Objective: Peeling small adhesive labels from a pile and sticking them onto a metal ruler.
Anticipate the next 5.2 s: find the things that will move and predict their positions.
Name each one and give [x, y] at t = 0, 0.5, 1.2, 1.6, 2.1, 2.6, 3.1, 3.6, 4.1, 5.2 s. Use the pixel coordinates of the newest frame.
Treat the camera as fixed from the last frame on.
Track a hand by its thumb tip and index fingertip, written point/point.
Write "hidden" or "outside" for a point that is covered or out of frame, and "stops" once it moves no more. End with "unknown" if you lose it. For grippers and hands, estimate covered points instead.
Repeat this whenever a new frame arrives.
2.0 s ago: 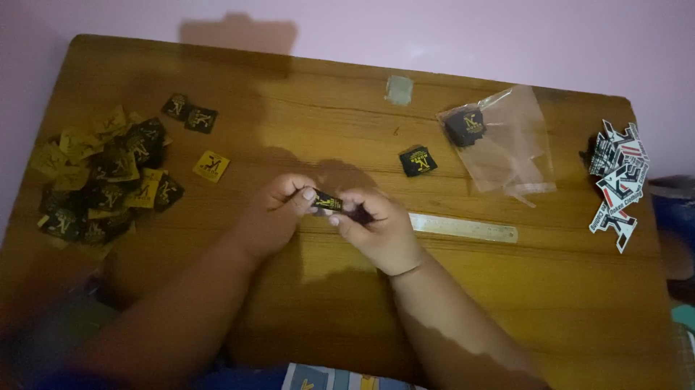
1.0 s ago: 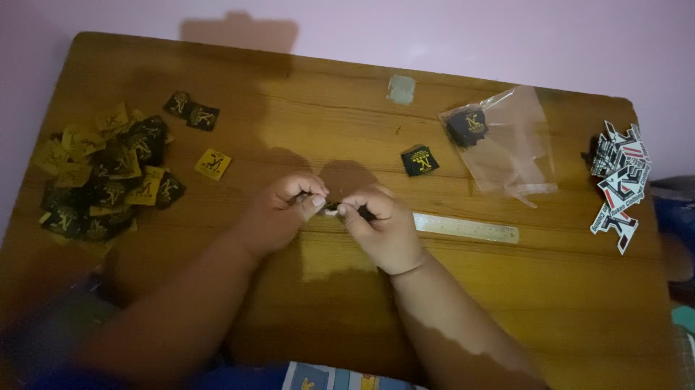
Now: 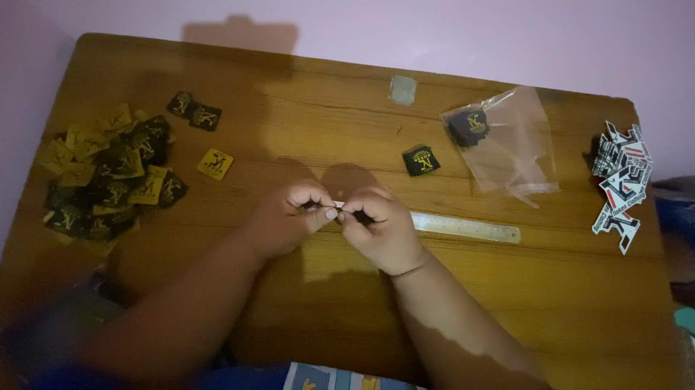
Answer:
black and yellow square label: [336, 209] [336, 204] [335, 208] [336, 203] [331, 184] [334, 187] [388, 147] [421, 161] stops
black and yellow square label: [215, 164] [215, 164] [215, 164] [215, 164] [215, 164] [215, 164] [215, 164] [215, 164] hidden [312, 169]
metal ruler: [421, 222] [421, 222] [421, 222] [421, 222] [421, 222] [421, 222] [421, 222] [421, 222] [421, 222] [419, 248]
left hand: [335, 212]/[333, 207] [327, 207]/[322, 203] [335, 204]/[330, 191] [330, 200]/[325, 183] [317, 187]/[314, 180] [317, 187]/[318, 183] [314, 188]/[317, 184] [302, 181]/[306, 182] [270, 172]/[257, 156] [299, 182]/[292, 178]
right hand: [342, 213]/[343, 213] [337, 212]/[342, 206] [343, 205]/[346, 194] [349, 200]/[348, 188] [337, 214]/[335, 199] [336, 213]/[332, 199] [368, 185]/[385, 155] [397, 178]/[421, 161] [337, 228]/[338, 214] [342, 224]/[346, 203]

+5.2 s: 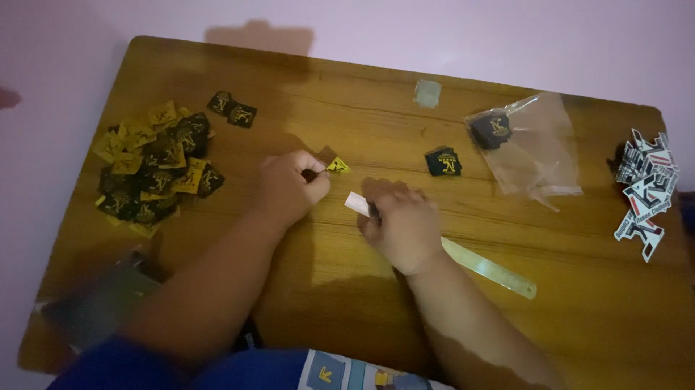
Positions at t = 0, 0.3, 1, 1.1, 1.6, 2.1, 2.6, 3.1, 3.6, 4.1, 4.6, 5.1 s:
black and yellow square label: [338, 166] [335, 164] [331, 169] [323, 169] [316, 165] [320, 155] [306, 148] [322, 158] [324, 161] [322, 170] [312, 156] [319, 163]
metal ruler: [438, 245] [433, 244] [433, 250] [433, 252] [430, 254] [419, 240] [423, 226] [424, 223] [416, 228] [419, 239] [413, 208] [409, 200]
left hand: [326, 177]/[319, 173] [326, 178]/[316, 148] [324, 179]/[311, 185] [325, 179]/[306, 180] [319, 179]/[307, 172] [325, 166]/[312, 158] [312, 154]/[307, 139] [322, 159]/[325, 151] [328, 171]/[324, 149] [338, 176]/[337, 166] [306, 147]/[318, 146] [308, 154]/[322, 158]
right hand: [365, 217]/[368, 198] [351, 223]/[352, 202] [368, 241]/[375, 233] [368, 243]/[377, 233] [370, 240]/[379, 223] [367, 225]/[372, 219] [370, 202]/[375, 190] [375, 201]/[375, 184] [365, 210]/[366, 196] [367, 202]/[375, 175] [385, 199]/[385, 179] [377, 191]/[378, 167]

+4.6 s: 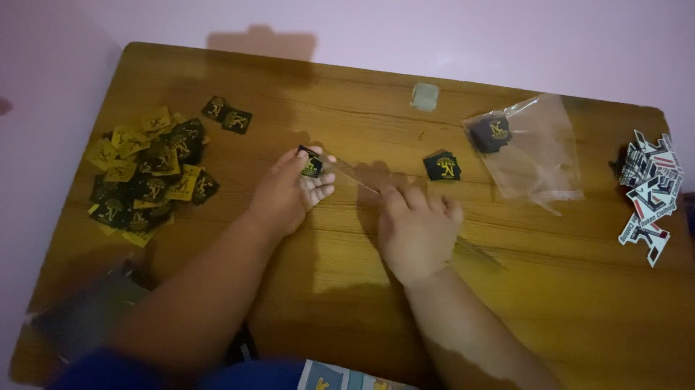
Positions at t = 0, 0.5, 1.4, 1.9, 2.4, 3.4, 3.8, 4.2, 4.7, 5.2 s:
black and yellow square label: [311, 163] [318, 169] [323, 180] [324, 184] [326, 186] [337, 191] [328, 185] [324, 178] [317, 169] [331, 180]
left hand: [304, 153]/[317, 152] [307, 160]/[321, 164] [319, 167]/[332, 163] [328, 174]/[335, 165] [330, 174]/[338, 172] [339, 180]/[349, 189] [329, 177]/[333, 172] [328, 176]/[332, 168] [312, 166]/[317, 156] [321, 170]/[325, 159]
right hand: [385, 205]/[386, 185] [377, 198]/[378, 174] [374, 201]/[373, 180] [376, 201]/[376, 181] [376, 200]/[376, 179] [372, 201]/[377, 182] [368, 204]/[377, 180] [377, 202]/[378, 180] stops

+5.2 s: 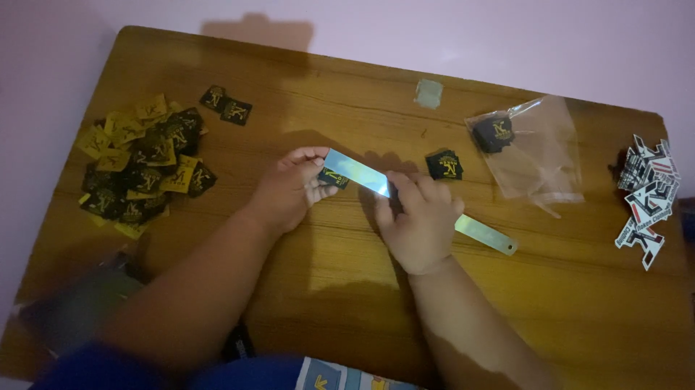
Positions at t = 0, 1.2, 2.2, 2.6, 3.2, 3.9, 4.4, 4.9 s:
black and yellow square label: [332, 175] [329, 179] [324, 158] [329, 174] [333, 176] [323, 178] stops
left hand: [323, 165]/[326, 154] [323, 164]/[328, 155] [318, 156]/[316, 152] [322, 162]/[319, 152] [325, 169]/[327, 156] [318, 167]/[314, 154] [324, 185]/[324, 159] [324, 161]/[318, 151]

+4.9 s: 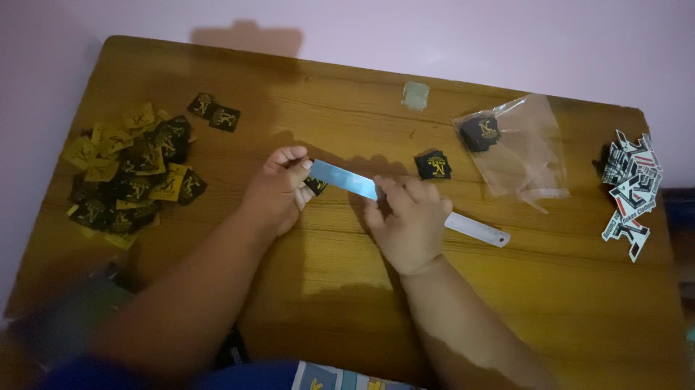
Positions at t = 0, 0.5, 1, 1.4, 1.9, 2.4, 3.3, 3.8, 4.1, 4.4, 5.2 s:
black and yellow square label: [315, 183] [316, 180] [320, 183] [321, 184] [324, 183] [349, 208] [351, 208] [345, 200] [351, 206] stops
metal ruler: [409, 204] [410, 207] [409, 207] [409, 208] [412, 220] [420, 221] stops
left hand: [313, 164]/[307, 154] [315, 165]/[308, 155] [312, 168]/[307, 154] [314, 171]/[306, 155] [319, 178]/[311, 162] [347, 211]/[346, 207] [352, 215]/[353, 200] [341, 196]/[341, 201] [346, 212]/[345, 203] [346, 209]/[347, 204] [347, 205]/[351, 199]
right hand: [372, 199]/[377, 182] [373, 200]/[376, 184] [370, 197]/[375, 182] [368, 199]/[375, 181] [355, 213]/[364, 189] [352, 212]/[351, 210] [360, 207]/[357, 206] [347, 211]/[353, 197] [359, 206]/[360, 204] stops

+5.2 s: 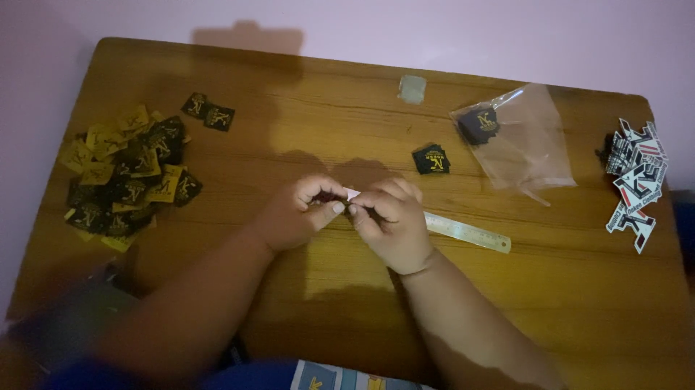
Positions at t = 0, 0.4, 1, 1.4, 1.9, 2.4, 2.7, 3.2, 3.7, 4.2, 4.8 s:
black and yellow square label: [347, 206] [346, 199] [348, 202] [342, 179] [342, 184] [340, 188] [351, 181] [422, 142] [433, 158] stops
metal ruler: [417, 219] [417, 219] [417, 219] [417, 219] [417, 219] [417, 219] [417, 219] [417, 219] [417, 219] [426, 226] [403, 280]
left hand: [343, 204]/[347, 197] [337, 195]/[339, 192] [338, 196]/[340, 196] [332, 184]/[329, 185] [335, 192]/[337, 187] [333, 185]/[335, 187] [331, 187]/[333, 189] [340, 193]/[342, 191] [340, 207]/[345, 202] [344, 211]/[346, 203] [355, 258]/[352, 252]
right hand: [353, 204]/[354, 205] [353, 204]/[358, 196] [359, 203]/[363, 193] [343, 213]/[342, 195] [348, 209]/[344, 193] [350, 208]/[345, 195] [370, 196]/[362, 181] [393, 183]/[425, 152] [406, 183]/[438, 160] [354, 259]/[355, 210] [375, 317]/[384, 270]

